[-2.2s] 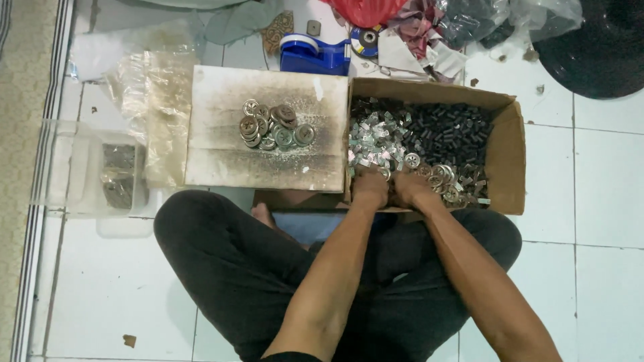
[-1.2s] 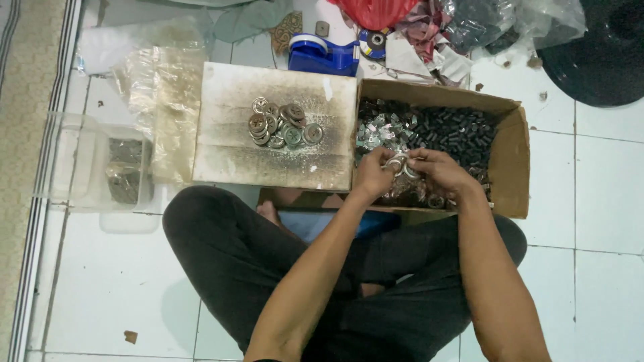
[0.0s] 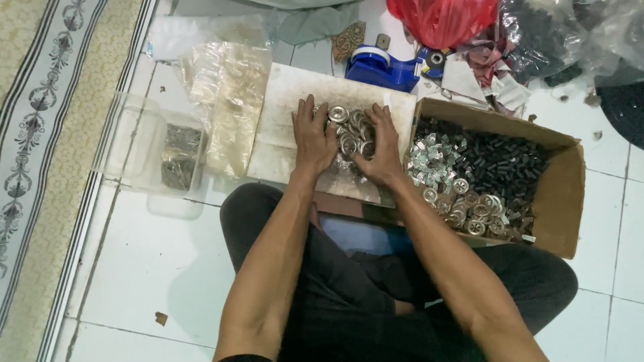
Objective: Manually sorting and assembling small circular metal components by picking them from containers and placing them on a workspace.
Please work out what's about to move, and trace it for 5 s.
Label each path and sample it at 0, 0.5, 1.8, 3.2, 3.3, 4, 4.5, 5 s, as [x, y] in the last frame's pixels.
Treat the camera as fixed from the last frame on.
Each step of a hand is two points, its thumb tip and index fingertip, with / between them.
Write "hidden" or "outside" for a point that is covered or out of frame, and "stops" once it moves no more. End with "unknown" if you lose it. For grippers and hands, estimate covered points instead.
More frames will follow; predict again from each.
handful of round metal discs: hidden hidden [435, 209] [453, 186] [455, 179] [350, 133] hidden hidden
left hand: [333, 123]/[328, 105] [361, 132]/[334, 102] [424, 208]/[419, 209] [442, 181]/[442, 172] [449, 173]/[444, 165] [347, 129]/[339, 117] [346, 118]/[321, 100] [345, 126]/[340, 117]
right hand: [352, 154]/[364, 110] [332, 153]/[334, 113] [434, 227]/[437, 214] [455, 188]/[458, 176] [449, 180]/[451, 166] [357, 138]/[361, 118] [332, 173]/[356, 115] [335, 145]/[342, 125]

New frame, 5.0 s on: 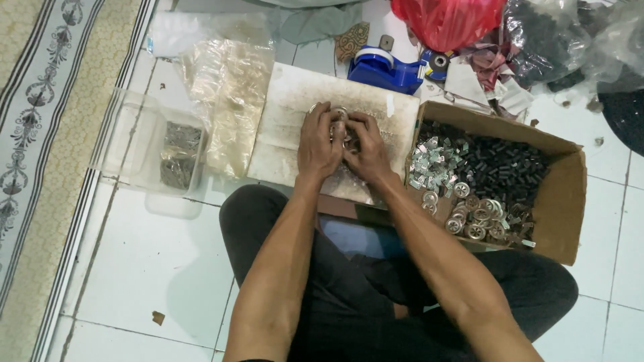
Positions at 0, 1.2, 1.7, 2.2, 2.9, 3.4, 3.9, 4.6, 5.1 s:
left hand: [343, 124]/[339, 115] [343, 126]/[331, 105] [350, 128]/[335, 104] [381, 172]/[357, 111] [380, 156]/[371, 130] [377, 156]/[370, 130] [443, 196]/[437, 193] [441, 219]/[436, 214] [444, 223]/[438, 219]
right hand: [333, 143]/[340, 123] [374, 133]/[373, 110] [348, 169]/[361, 112] [373, 123]/[367, 110] [369, 122]/[371, 117] [385, 105]/[390, 95] [459, 177]/[457, 169] [467, 219]/[472, 218] [448, 233]/[450, 221]

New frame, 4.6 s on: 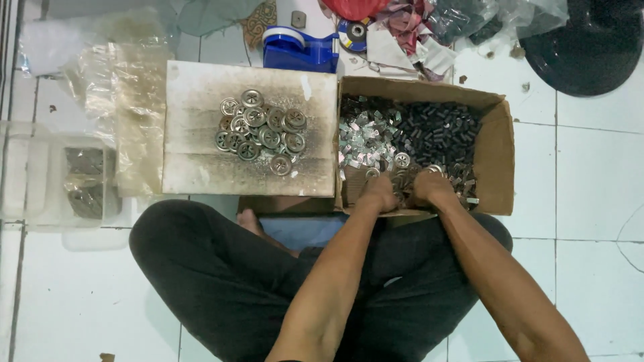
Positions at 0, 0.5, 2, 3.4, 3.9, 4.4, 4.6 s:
handful of round metal discs: [402, 185] [401, 187] [401, 175] [262, 122] hidden hidden hidden
left hand: [393, 195]/[387, 190] [394, 199]/[388, 196] [396, 166]/[393, 164] [252, 131]/[232, 109] [281, 134]/[208, 106] [251, 106]/[231, 95] [232, 99]/[212, 91]
right hand: [417, 190]/[422, 187] [401, 207]/[403, 194] [408, 180]/[405, 172] [283, 129]/[287, 105] [300, 120]/[310, 103] [297, 117]/[282, 96] [282, 173]/[295, 100]

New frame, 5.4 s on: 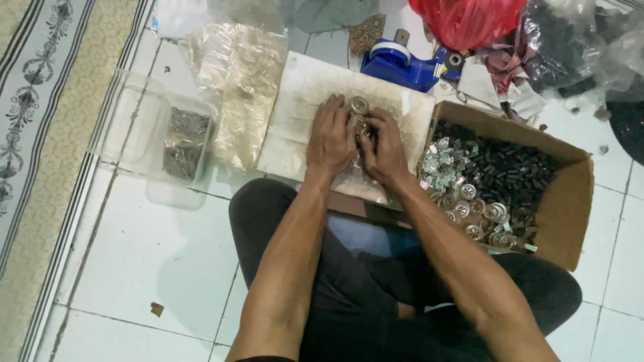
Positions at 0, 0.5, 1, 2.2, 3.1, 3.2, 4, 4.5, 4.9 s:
pile of round metal discs: [359, 129] [346, 130] [360, 129] stops
small clear plastic bag: [249, 107] [249, 107] [249, 99] [281, 74] [321, 99] [313, 98] [315, 105] stops
handful of round metal discs: hidden hidden hidden hidden hidden hidden [380, 116] [406, 107] [405, 119]
left hand: [359, 118]/[353, 106] [329, 95]/[317, 89] [257, 152]/[242, 131] [295, 95]/[295, 89] [336, 122]/[334, 119] [330, 117]/[335, 118] [352, 131]/[353, 111] [357, 135]/[359, 114] [359, 139]/[362, 116]
right hand: [360, 135]/[363, 120] [351, 124]/[358, 105] [261, 146]/[257, 116] [323, 86]/[310, 72] [351, 118]/[349, 110] [374, 114]/[379, 88] [374, 111]/[377, 106] [418, 98]/[421, 86] [418, 91]/[420, 97]

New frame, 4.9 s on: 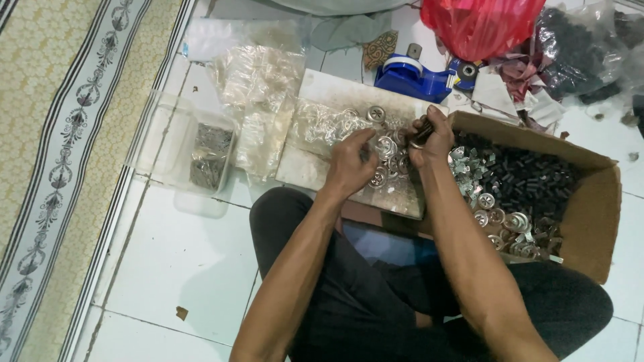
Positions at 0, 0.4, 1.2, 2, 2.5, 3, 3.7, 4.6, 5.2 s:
pile of round metal discs: [382, 151] [382, 151] [382, 151] [382, 151] [382, 151] [382, 151] [382, 151] [382, 151] [366, 151]
small clear plastic bag: [332, 127] [335, 128] [329, 132] [325, 133] [326, 128] [329, 120] [343, 79] [320, 99] [320, 137]
handful of round metal discs: [421, 134] [393, 134] [385, 139] [381, 135] hidden hidden hidden hidden hidden
left hand: [373, 156]/[376, 133] [374, 156]/[377, 131] [374, 156]/[375, 129] [378, 153]/[373, 125] [370, 146]/[367, 119] [378, 150]/[374, 124] [315, 50]/[303, 43] [297, 71]/[301, 36] [351, 102]/[369, 66]
right hand: [433, 106]/[435, 111] [399, 125]/[405, 117] [421, 129]/[411, 143] [391, 129]/[397, 107] [374, 147]/[372, 136] [374, 143]/[378, 140] [352, 49]/[373, 46] [318, 64]/[338, 72] [366, 145]/[392, 109]

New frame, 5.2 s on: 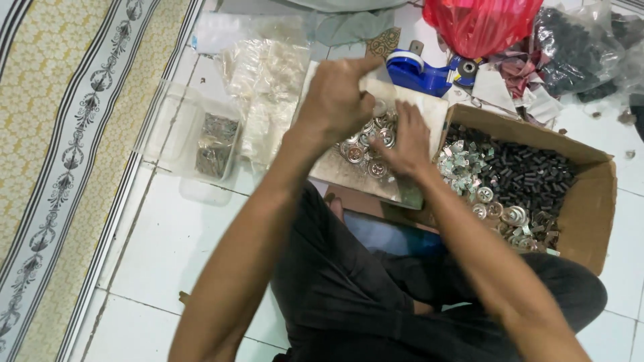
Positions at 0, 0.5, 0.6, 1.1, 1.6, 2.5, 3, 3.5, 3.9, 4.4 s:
pile of round metal discs: [372, 139] [375, 145] [375, 145] [375, 145] [375, 145] [375, 145] [387, 142] [384, 149] stops
small clear plastic bag: [327, 126] [332, 128] [333, 128] [338, 130] [339, 130] [340, 128] [333, 124] stops
handful of round metal discs: hidden [399, 140] [408, 136] [428, 128] [402, 126] [400, 138] hidden hidden hidden hidden
handful of round metal discs: hidden hidden hidden hidden hidden hidden [395, 140] [399, 144] [411, 138] [421, 132]
left hand: [358, 91]/[376, 56] [378, 129]/[385, 94] [383, 133]/[389, 99] [389, 144]/[393, 108] [393, 146]/[396, 104] [394, 149]/[399, 105] [368, 137]/[379, 89] [379, 137]/[384, 104] [378, 132]/[386, 101] [381, 139]/[388, 109]
right hand: [370, 137]/[395, 103] [381, 127]/[393, 130] [392, 121]/[400, 128] [451, 101]/[443, 121] [423, 87]/[430, 105] [424, 89]/[415, 103] [378, 152]/[395, 116] [385, 138]/[394, 140] [398, 120]/[404, 136] [459, 111]/[431, 126]

